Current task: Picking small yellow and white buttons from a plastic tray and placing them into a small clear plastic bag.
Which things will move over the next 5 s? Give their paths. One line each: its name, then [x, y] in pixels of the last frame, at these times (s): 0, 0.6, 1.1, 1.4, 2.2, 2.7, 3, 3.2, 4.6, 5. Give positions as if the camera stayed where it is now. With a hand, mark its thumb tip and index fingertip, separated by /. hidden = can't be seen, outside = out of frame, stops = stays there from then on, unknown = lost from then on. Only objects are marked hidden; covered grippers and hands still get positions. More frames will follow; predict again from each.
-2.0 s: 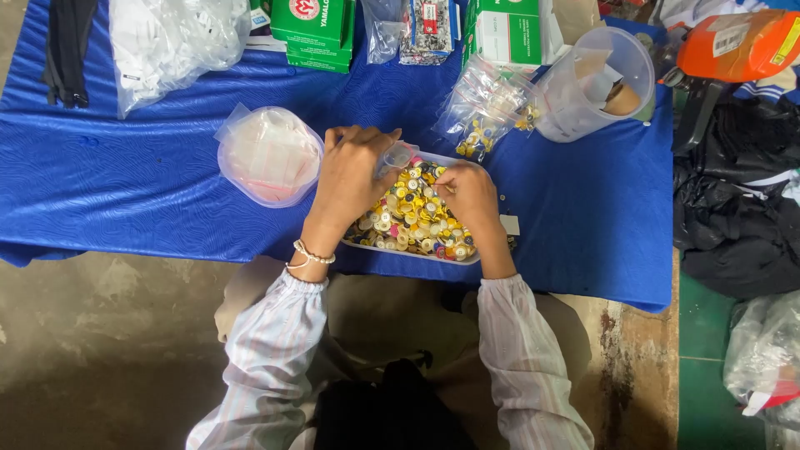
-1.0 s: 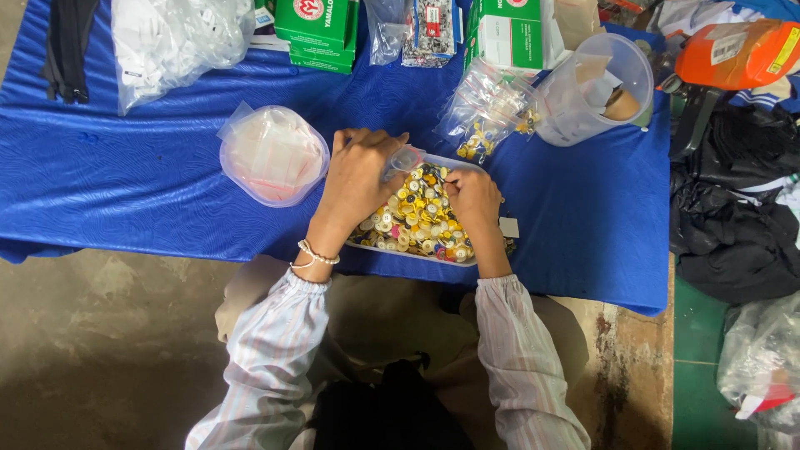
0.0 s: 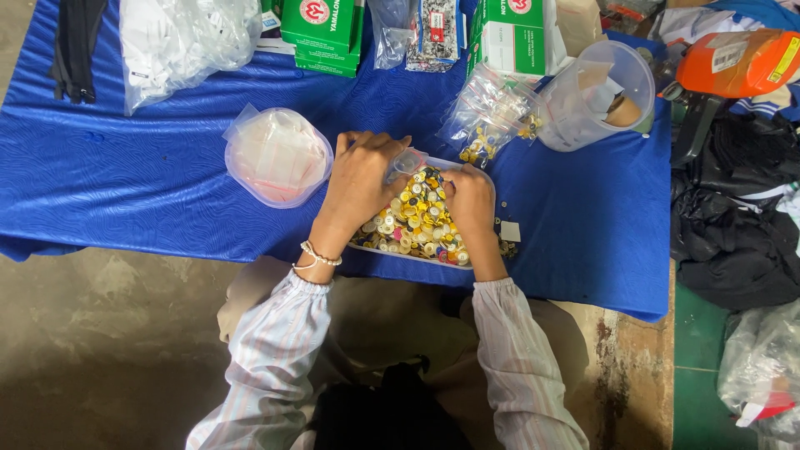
small clear plastic zip bag: [408, 162] [405, 165] [421, 177] [415, 162] [392, 145] [396, 153] [401, 156] stops
left hand: [401, 181]/[408, 143] [398, 181]/[406, 144] [416, 194]/[420, 170] [408, 181]/[416, 149] [393, 163]/[394, 126] [398, 171]/[398, 132] [405, 173]/[404, 137] [407, 176]/[407, 141] [402, 171]/[403, 140] [401, 170]/[404, 143]
right hand: [448, 182]/[442, 175] [447, 187]/[447, 184] [436, 172]/[445, 169] [440, 155]/[440, 156] [409, 217]/[408, 214] [430, 206]/[430, 206] [413, 219]/[417, 218] [392, 228]/[397, 223] [446, 204]/[446, 200] [440, 210]/[442, 201]

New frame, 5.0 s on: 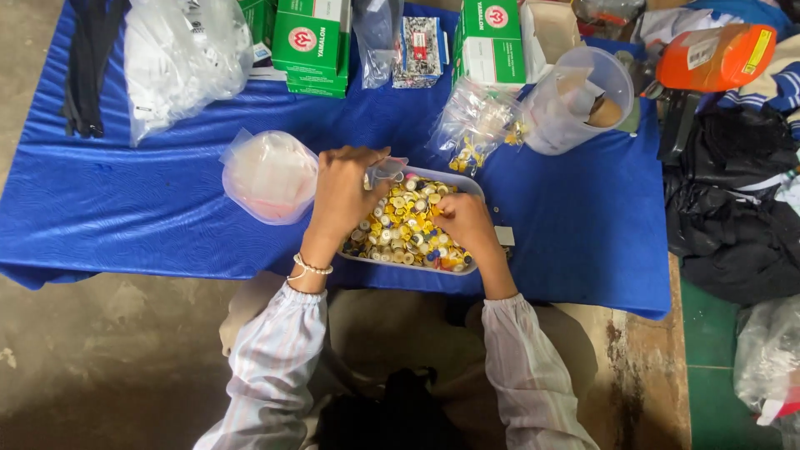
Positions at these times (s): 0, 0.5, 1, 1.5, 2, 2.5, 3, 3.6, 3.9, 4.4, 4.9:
small clear plastic zip bag: [386, 171] [386, 169] [386, 169] [387, 170] [388, 170] [386, 171] [416, 203] [405, 188] [405, 187] [407, 188] [418, 206]
small blue button: hidden [434, 255] [434, 255] [434, 255] [434, 255] [434, 255] [434, 255] [439, 248] [442, 244] [446, 237] [428, 204]
left hand: [388, 183]/[389, 157] [385, 183]/[387, 157] [386, 183]/[387, 154] [387, 184]/[388, 155] [388, 184]/[389, 155] [386, 185]/[388, 155] [416, 216]/[423, 190] [404, 203]/[412, 171] [404, 202]/[411, 169] [404, 204]/[412, 171] [421, 222]/[430, 194]
right hand: [433, 219]/[434, 210] [454, 231]/[449, 228] [448, 229]/[449, 226] [440, 232]/[440, 230] [438, 236]/[433, 230] [437, 225]/[434, 221] [435, 204]/[434, 192] [432, 255]/[438, 256] [432, 259]/[434, 256] [450, 239]/[445, 233] [434, 206]/[434, 191]

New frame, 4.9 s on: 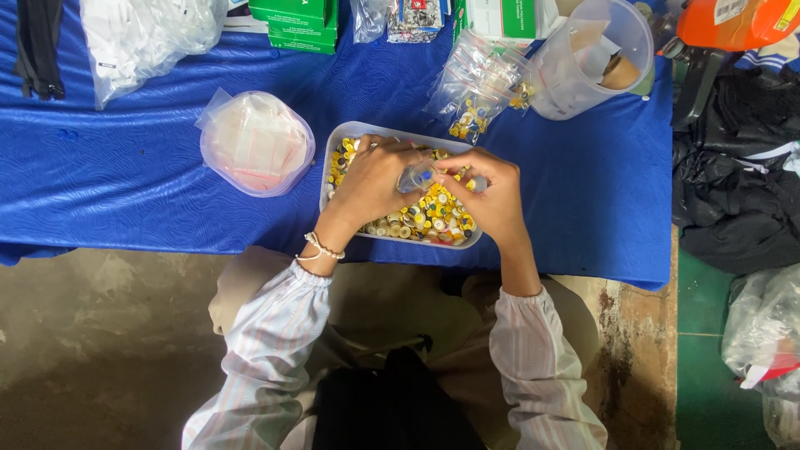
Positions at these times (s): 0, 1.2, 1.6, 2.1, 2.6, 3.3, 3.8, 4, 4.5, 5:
small clear plastic zip bag: [416, 176] [392, 146] [393, 148] [393, 146] [383, 144] [390, 146] [373, 131] stops
left hand: [419, 194]/[429, 163] [392, 165]/[397, 129] [392, 168]/[399, 127] [391, 168]/[398, 127] [382, 161]/[388, 117] [389, 166]/[393, 127] [375, 155]/[372, 112] stops
right hand: [434, 177]/[434, 160] [391, 201]/[397, 194] [388, 201]/[380, 196] [382, 197]/[385, 198] [409, 177]/[400, 169] [435, 136]/[437, 133] [360, 199]/[358, 196] [368, 200]/[366, 198] [375, 201]/[369, 199] [383, 198]/[378, 192]

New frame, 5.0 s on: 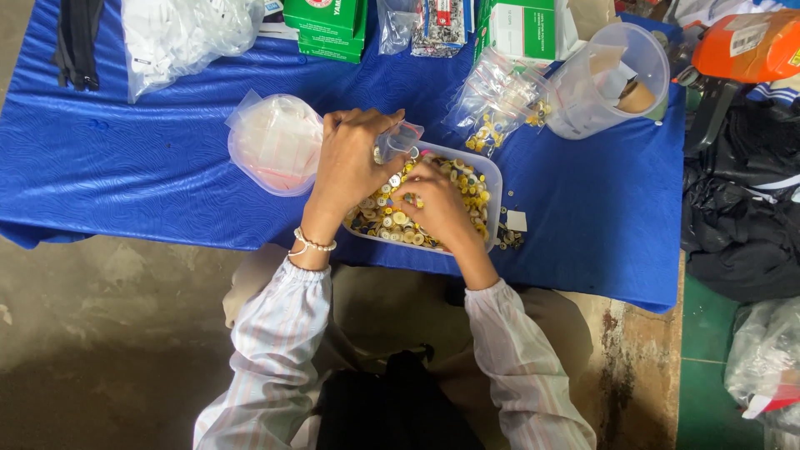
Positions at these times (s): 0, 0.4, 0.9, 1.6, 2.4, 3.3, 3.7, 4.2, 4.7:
small clear plastic zip bag: [399, 140] [395, 140] [398, 142] [400, 142] [407, 153] [399, 141] [398, 141] [426, 169] [407, 152]
small blue button: hidden hidden hidden hidden hidden hidden [424, 194] [444, 164] hidden
left hand: [400, 160]/[401, 118] [399, 158]/[398, 117] [401, 162]/[401, 123] [402, 162]/[403, 123] [404, 169]/[411, 132] [399, 163]/[401, 122] [398, 161]/[401, 121] [420, 187]/[427, 156] [405, 170]/[411, 135]
right hand: [399, 204]/[395, 198] [403, 193]/[401, 192] [382, 215]/[372, 217] [389, 211]/[381, 209] [448, 165]/[451, 158] [428, 198]/[421, 195] [427, 195]/[421, 192] [446, 171]/[447, 161] [438, 194]/[433, 189]

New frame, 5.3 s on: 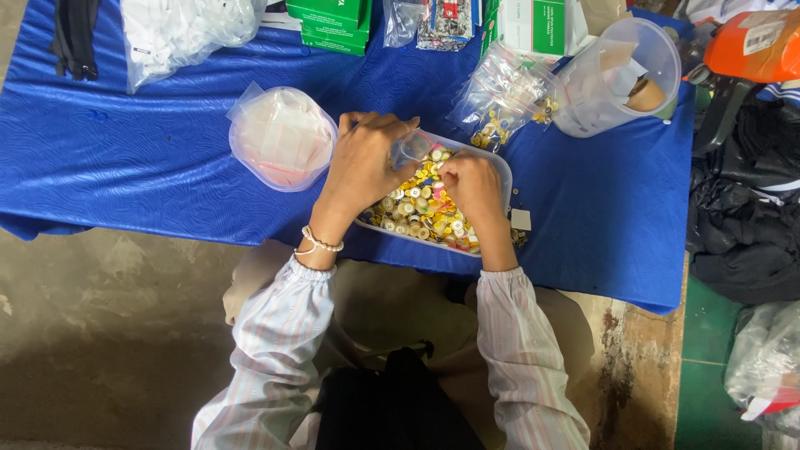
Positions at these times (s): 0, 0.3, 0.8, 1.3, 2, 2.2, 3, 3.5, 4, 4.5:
small clear plastic zip bag: [411, 148] [410, 148] [410, 146] [411, 146] [411, 145] [412, 144] [410, 144] [421, 155] [429, 160] [414, 146]
small blue button: hidden hidden hidden hidden [415, 189] [413, 189] [425, 191] [464, 167] hidden hidden
left hand: [411, 167]/[416, 129] [410, 165]/[415, 127] [409, 164]/[415, 124] [411, 164]/[416, 126] [412, 163]/[415, 124] [410, 163]/[414, 125] [410, 162]/[414, 123] [417, 173]/[426, 139] [428, 175]/[436, 144] [415, 165]/[420, 123]
right hand: [444, 179]/[439, 180] [441, 185]/[433, 181] [433, 188]/[433, 180] [426, 182]/[425, 175] [420, 194]/[423, 183] [414, 192]/[410, 183] [423, 195]/[424, 184] [462, 175]/[464, 164] [472, 153]/[473, 145] [488, 195]/[482, 190]

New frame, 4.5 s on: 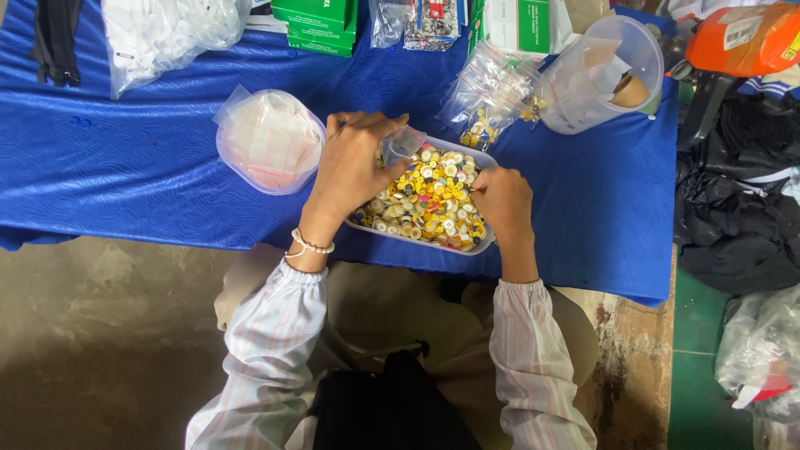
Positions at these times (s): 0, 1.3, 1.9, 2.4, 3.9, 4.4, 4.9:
small clear plastic zip bag: [401, 145] [399, 143] [403, 147] [402, 147] [448, 173] [466, 168] [455, 178]
left hand: [402, 164]/[406, 122] [400, 161]/[405, 122] [405, 162]/[408, 126] [403, 162]/[407, 126] [447, 189]/[466, 154] [463, 198]/[461, 167] [443, 186]/[450, 166]
right hand: [477, 192]/[471, 188] [482, 215]/[478, 220] [471, 219]/[471, 215] [470, 210]/[468, 211] [488, 173]/[483, 165] [480, 170]/[480, 167] [476, 196]/[469, 185]

